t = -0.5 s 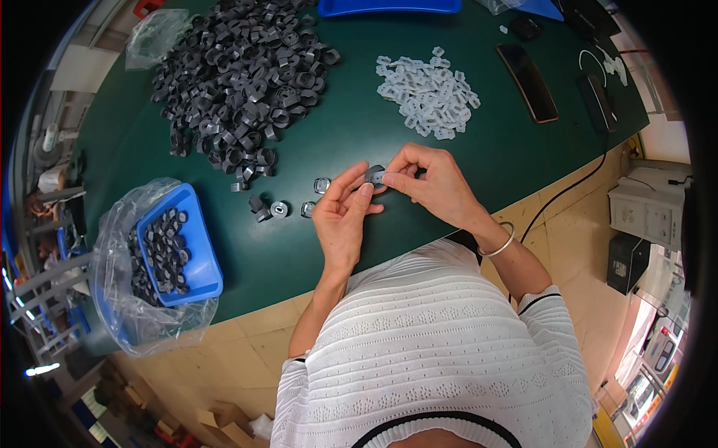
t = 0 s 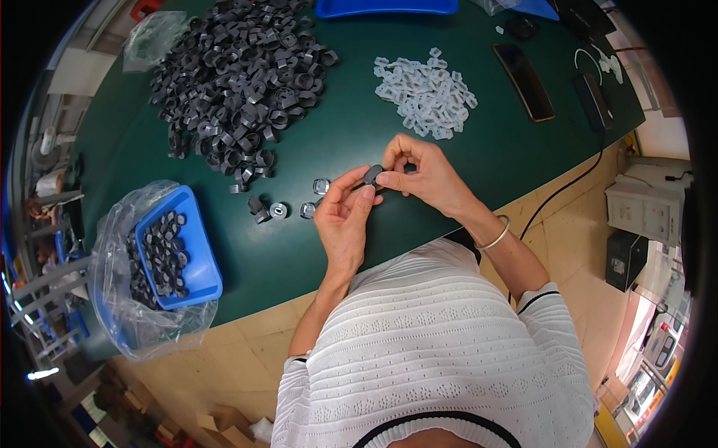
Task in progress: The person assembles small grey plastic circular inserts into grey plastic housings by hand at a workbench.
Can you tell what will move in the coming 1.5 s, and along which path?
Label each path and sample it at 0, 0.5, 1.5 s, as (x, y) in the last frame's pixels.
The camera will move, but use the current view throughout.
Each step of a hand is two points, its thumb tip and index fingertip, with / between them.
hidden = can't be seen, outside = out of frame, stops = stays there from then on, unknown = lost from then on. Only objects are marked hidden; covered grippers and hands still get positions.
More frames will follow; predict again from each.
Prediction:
dark grey plastic housing with insert: (374, 175) (367, 180) (387, 197)
left hand: (371, 188)/(364, 167) (365, 192)/(358, 173) (382, 195)/(379, 185)
right hand: (380, 176)/(382, 171) (373, 190)/(371, 177) (389, 210)/(372, 191)

